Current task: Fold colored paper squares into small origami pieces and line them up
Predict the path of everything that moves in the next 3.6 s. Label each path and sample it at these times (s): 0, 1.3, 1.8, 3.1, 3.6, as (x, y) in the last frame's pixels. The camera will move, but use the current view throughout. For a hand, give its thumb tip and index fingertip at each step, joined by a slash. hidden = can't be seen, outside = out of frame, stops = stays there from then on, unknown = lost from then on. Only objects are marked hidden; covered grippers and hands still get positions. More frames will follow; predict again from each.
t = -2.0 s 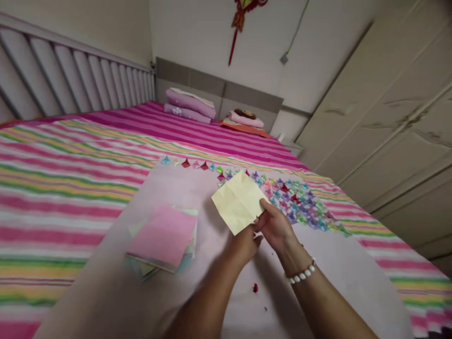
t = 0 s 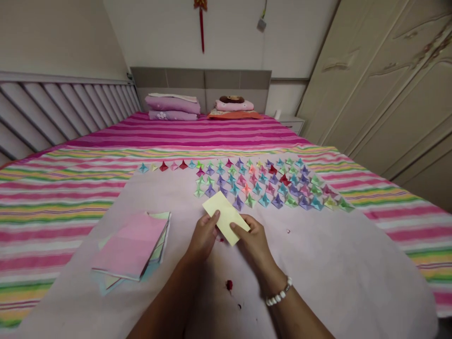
pale yellow origami paper: (226, 218) (223, 209) (222, 211) (240, 227) (241, 231)
left hand: (221, 210)/(226, 211) (229, 219)/(227, 213) (228, 217)/(227, 216) (235, 224)/(233, 225) (238, 227)/(232, 228)
right hand: (230, 222)/(232, 217) (233, 219)/(235, 222) (228, 224)/(231, 224) (234, 220)/(242, 206) (253, 206)/(250, 213)

